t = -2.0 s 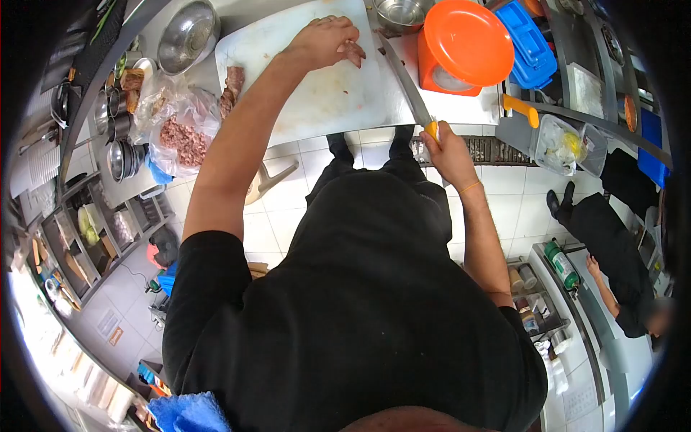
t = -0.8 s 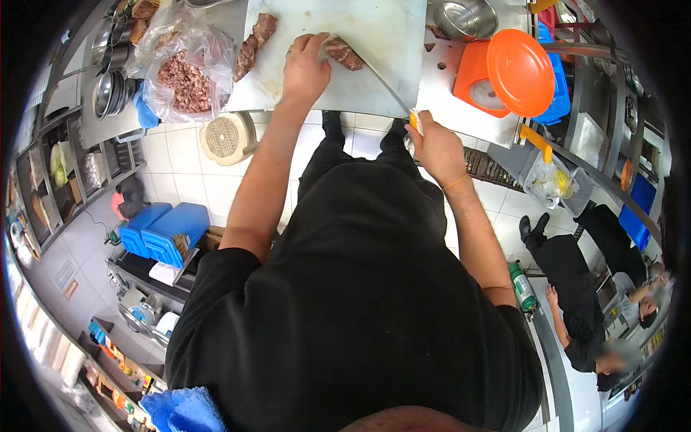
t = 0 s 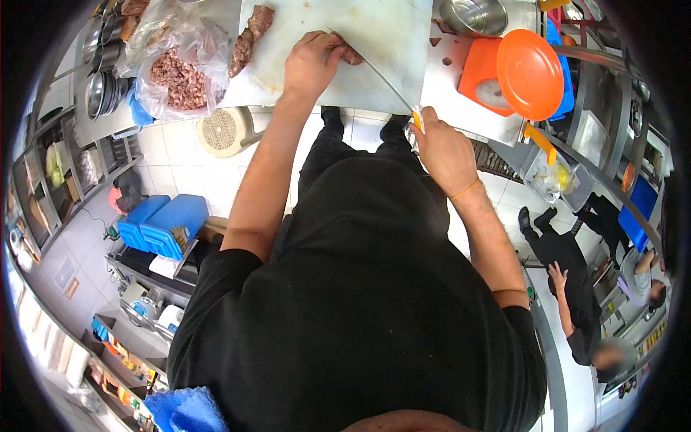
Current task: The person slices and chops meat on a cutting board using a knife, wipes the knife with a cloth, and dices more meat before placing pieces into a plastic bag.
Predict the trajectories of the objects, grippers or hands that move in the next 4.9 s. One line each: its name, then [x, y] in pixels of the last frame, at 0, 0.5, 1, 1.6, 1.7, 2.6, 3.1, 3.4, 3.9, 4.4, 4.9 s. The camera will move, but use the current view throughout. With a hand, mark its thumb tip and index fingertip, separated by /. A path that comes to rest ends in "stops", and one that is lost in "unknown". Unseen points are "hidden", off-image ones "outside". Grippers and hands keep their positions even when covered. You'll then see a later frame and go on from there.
yellow-handled knife: [387, 82] [377, 72] [364, 56] [368, 68] [351, 53] [366, 70] [332, 37] [352, 62] [354, 64] [351, 60] [354, 68]
left hand: [340, 49]/[336, 40] [339, 49]/[334, 39] [337, 53]/[332, 40] [336, 53]/[331, 42] [336, 53]/[331, 42] [331, 51]/[324, 41] [329, 50]/[326, 40] stops
right hand: [415, 128]/[430, 122] [403, 112]/[416, 106] [394, 96]/[410, 89] [395, 106]/[409, 101] [384, 94]/[398, 88] [394, 115]/[410, 106] [366, 78]/[380, 72] [383, 102]/[400, 94] [381, 104]/[395, 99] [381, 99]/[397, 93] [379, 110]/[397, 102]

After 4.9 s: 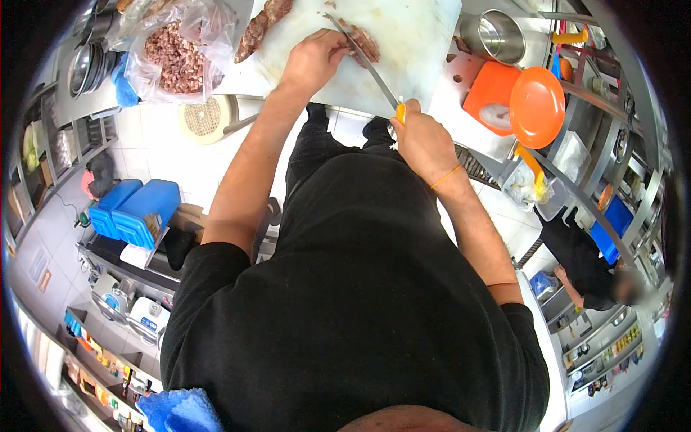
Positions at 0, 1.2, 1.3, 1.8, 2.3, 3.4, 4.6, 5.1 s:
yellow-handled knife: [375, 75] [411, 80] [417, 87] [408, 99] [413, 106] [403, 101] [383, 68] [395, 98]
left hand: [344, 49]/[343, 41] [344, 51]/[370, 34] [347, 51]/[377, 41] [366, 66]/[361, 41] [371, 62]/[368, 45] [369, 62]/[367, 50] [365, 64]/[359, 52] [360, 65]/[355, 54]
right hand: [394, 121]/[411, 115] [422, 132]/[438, 129] [428, 137]/[444, 135] [422, 145]/[438, 142] [428, 154]/[443, 151] [422, 149]/[432, 148] [405, 115]/[418, 111] [413, 145]/[427, 141]

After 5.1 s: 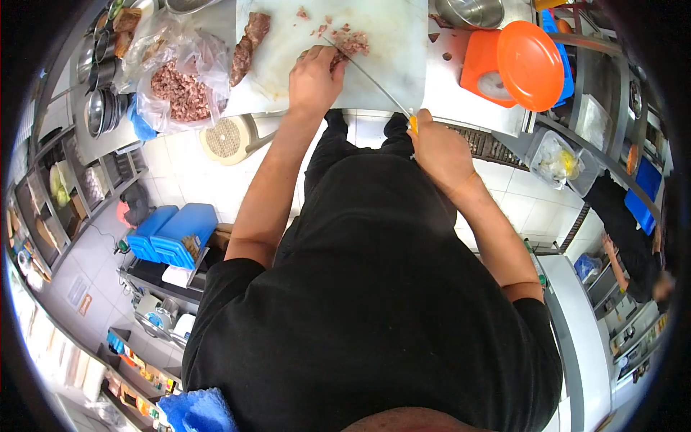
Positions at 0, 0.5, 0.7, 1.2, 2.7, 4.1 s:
yellow-handled knife: [381, 89] [369, 72] [383, 93] [357, 67] [349, 77] [412, 79]
left hand: [342, 64]/[335, 55] [340, 68]/[330, 57] [338, 68]/[329, 57] [339, 69]/[329, 57] [328, 69]/[321, 63] [325, 31]/[305, 14]
right hand: [410, 131]/[424, 124] [406, 117]/[419, 110] [414, 134]/[427, 127] [388, 105]/[400, 99] [378, 114]/[394, 105] [417, 122]/[429, 128]

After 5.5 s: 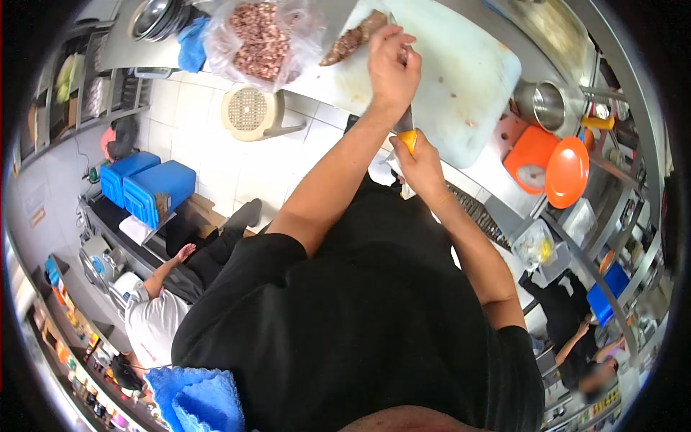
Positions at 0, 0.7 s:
yellow-handled knife: [405, 117] [470, 130]
left hand: [405, 50]/[407, 41] [313, 17]/outside
right hand: [389, 137]/[399, 144] [454, 174]/[455, 181]

